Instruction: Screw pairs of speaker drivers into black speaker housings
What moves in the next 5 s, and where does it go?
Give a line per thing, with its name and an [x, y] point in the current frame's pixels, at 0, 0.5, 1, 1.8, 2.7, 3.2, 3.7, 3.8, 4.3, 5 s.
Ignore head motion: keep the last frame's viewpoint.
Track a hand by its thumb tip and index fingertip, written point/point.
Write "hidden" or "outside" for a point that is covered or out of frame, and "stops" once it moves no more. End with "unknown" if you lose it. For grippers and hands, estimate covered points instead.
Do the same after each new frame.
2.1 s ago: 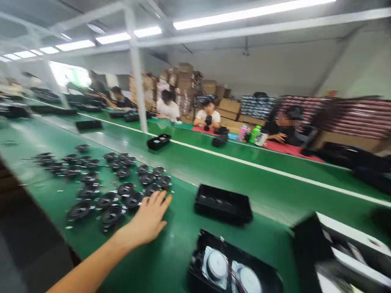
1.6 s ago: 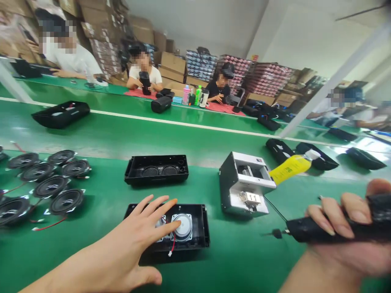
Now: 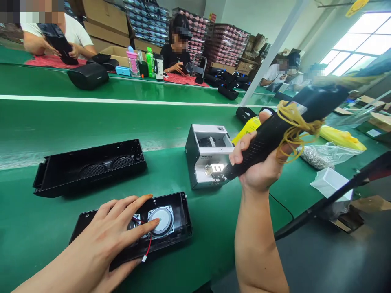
black electric screwdriver with yellow cord wrap: [281, 130] [271, 158] [218, 144] [209, 146] [196, 165] [326, 131] [292, 133] [290, 132] [285, 143] [181, 156]
black speaker housing with two drivers: [136, 227] [153, 227] [154, 226] [154, 225] [153, 225] [161, 223] [163, 224] [164, 224] [166, 225] [168, 224]
left hand: [133, 245]/[160, 222] [150, 248]/[172, 224] [153, 246]/[174, 221] [152, 242]/[173, 220] [148, 239]/[174, 221] [159, 239]/[182, 221] [152, 242]/[179, 223] [150, 241]/[179, 222] [148, 252]/[178, 223] [155, 257]/[178, 222]
right hand: [297, 139]/[253, 134] [304, 143]/[280, 116] [230, 161]/[201, 150] [212, 161]/[197, 164] [203, 181]/[177, 176] [335, 140]/[287, 124] [295, 144]/[260, 129] [294, 145]/[256, 129] [311, 153]/[253, 142] [203, 167]/[163, 158]

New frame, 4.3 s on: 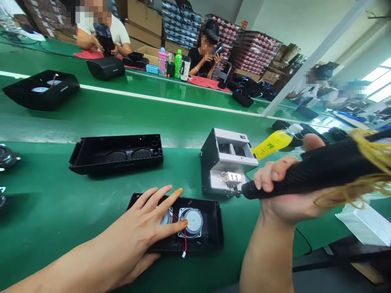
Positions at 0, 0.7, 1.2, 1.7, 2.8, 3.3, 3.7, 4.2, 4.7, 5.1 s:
black electric screwdriver with yellow cord wrap: [333, 165] [215, 158] [205, 160] [199, 164] hidden hidden [319, 156] [314, 151] [309, 168] [248, 162]
left hand: [154, 245]/[187, 224] [160, 252]/[188, 223] [159, 249]/[187, 222] [161, 249]/[187, 221] [154, 230]/[163, 209] stops
right hand: [371, 182]/[290, 157] [239, 174]/[192, 157] [222, 172]/[188, 180] [210, 189]/[178, 165] unknown

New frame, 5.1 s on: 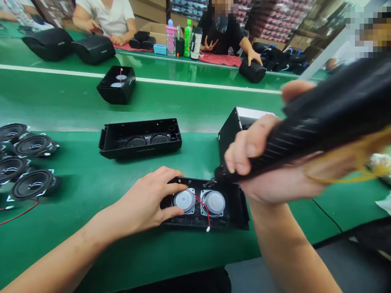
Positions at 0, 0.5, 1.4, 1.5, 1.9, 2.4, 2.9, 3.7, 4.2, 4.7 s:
black electric screwdriver with yellow cord wrap: [318, 126] [235, 121] [229, 124] [231, 125] [226, 128] [208, 138] outside outside outside outside
left hand: [181, 207]/[187, 191] [182, 209]/[187, 191] [183, 207]/[188, 190] [183, 207]/[187, 190] [182, 207]/[186, 190] [183, 206]/[188, 190] [182, 203]/[188, 189] [187, 206]/[194, 190] stops

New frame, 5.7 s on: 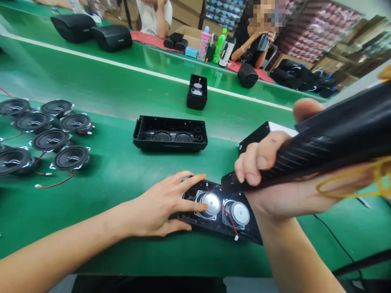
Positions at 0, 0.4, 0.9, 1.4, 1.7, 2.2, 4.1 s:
black electric screwdriver with yellow cord wrap: [330, 142] [266, 133] [250, 135] [239, 139] [237, 139] [264, 138] [362, 215]
black speaker housing with two drivers: [221, 211] [217, 209] [218, 209] [220, 209] [221, 211] [220, 213] [211, 202]
left hand: [187, 224]/[207, 210] [190, 223]/[207, 208] [190, 224]/[206, 209] [191, 224]/[207, 209] [191, 223]/[206, 209] [187, 217]/[206, 209] [210, 221]/[229, 204]

